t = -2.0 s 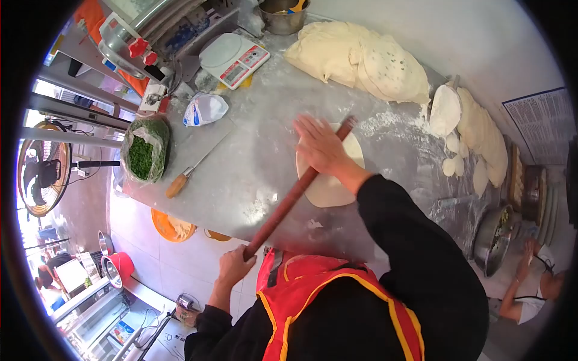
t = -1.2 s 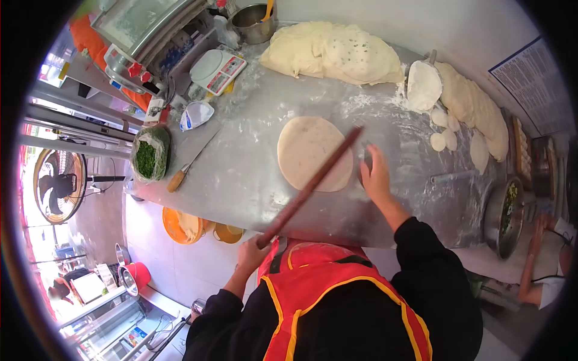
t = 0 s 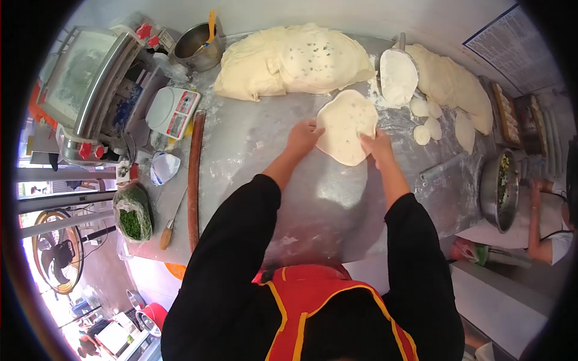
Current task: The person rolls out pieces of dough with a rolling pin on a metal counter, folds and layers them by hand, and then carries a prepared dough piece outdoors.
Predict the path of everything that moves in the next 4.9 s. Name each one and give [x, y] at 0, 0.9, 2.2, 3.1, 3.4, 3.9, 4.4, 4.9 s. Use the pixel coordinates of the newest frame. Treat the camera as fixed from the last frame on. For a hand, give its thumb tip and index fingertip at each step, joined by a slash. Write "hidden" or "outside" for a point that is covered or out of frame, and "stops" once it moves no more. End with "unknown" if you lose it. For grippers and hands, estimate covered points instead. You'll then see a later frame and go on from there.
long wooden rolling pin: [193, 180] [195, 201] [245, 207] [298, 240] [233, 211] [280, 207] [301, 148] [282, 219]
plain round dough sheet: [347, 127] [294, 198] [270, 182] stops
left hand: [322, 128]/[317, 127] [202, 246]/[189, 243] [221, 274]/[210, 269] [275, 288]/[265, 286] [223, 278]/[214, 279] [225, 232]/[218, 225] [263, 115]/[249, 92] [233, 196]/[223, 175]
right hand: [360, 133]/[362, 129] [291, 208]/[291, 183] [225, 170]/[212, 152] [317, 216]/[305, 195] [197, 179]/[183, 165] [342, 203]/[336, 189] [359, 139]/[370, 121] [322, 235]/[326, 216]

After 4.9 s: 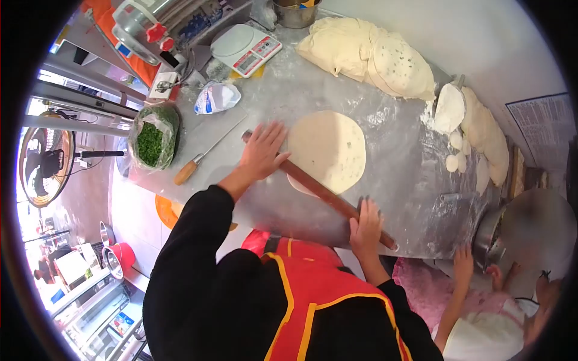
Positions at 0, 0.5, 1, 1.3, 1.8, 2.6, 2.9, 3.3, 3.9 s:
long wooden rolling pin: [321, 191] [314, 193] [293, 175] [318, 190] [239, 133] [235, 133] [235, 133] [238, 126] [252, 109]
left hand: [288, 152]/[286, 127] [260, 241]/[248, 230] [247, 237]/[234, 231] [265, 246]/[256, 239] [217, 205]/[207, 203] [237, 159]/[231, 143] [196, 167]/[189, 155] [244, 110]/[245, 110] [269, 70]/[270, 66]
right hand: [355, 217]/[367, 200] [340, 189]/[340, 167] [296, 154]/[295, 131] [359, 199]/[366, 183] [375, 186]/[381, 175] [353, 197]/[358, 186] [352, 200]/[358, 190] [344, 198]/[348, 187] [354, 202]/[362, 193]

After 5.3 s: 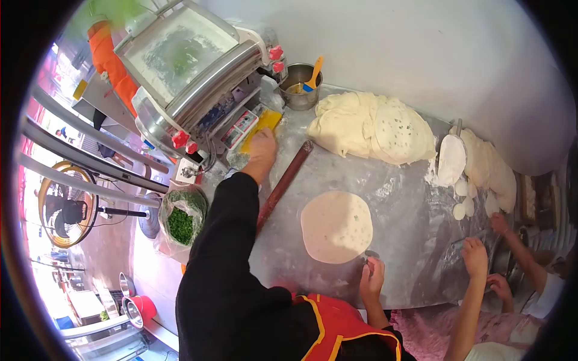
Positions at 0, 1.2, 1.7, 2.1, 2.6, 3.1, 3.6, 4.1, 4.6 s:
plain round dough sheet: [336, 227] [336, 227] [336, 227] [336, 227] [336, 227] [336, 227] [336, 227] [336, 227] [294, 246]
green-speckled dough sheet: [397, 130] [395, 134] [394, 135] [399, 132] [432, 178] [415, 225] [341, 231] [341, 230] [336, 237]
yellow plastic dough scraper: [262, 129] [489, 254] [489, 254] [489, 254] [489, 254] [489, 254] [489, 254] [489, 254] hidden
left hand: [268, 138]/[265, 134] [375, 125]/[366, 117] [382, 123]/[370, 116] [400, 120]/[398, 113] [400, 198]/[405, 188] [293, 226]/[291, 220] [320, 225]/[314, 210] [326, 217]/[318, 205] [283, 238]/[302, 229]
right hand: [367, 267]/[370, 259] [401, 228]/[402, 221] [420, 145]/[418, 142] [423, 128]/[420, 123] [435, 170]/[430, 163] [380, 218]/[384, 202] [368, 244]/[375, 231] [372, 222]/[377, 220] [291, 276]/[293, 270]

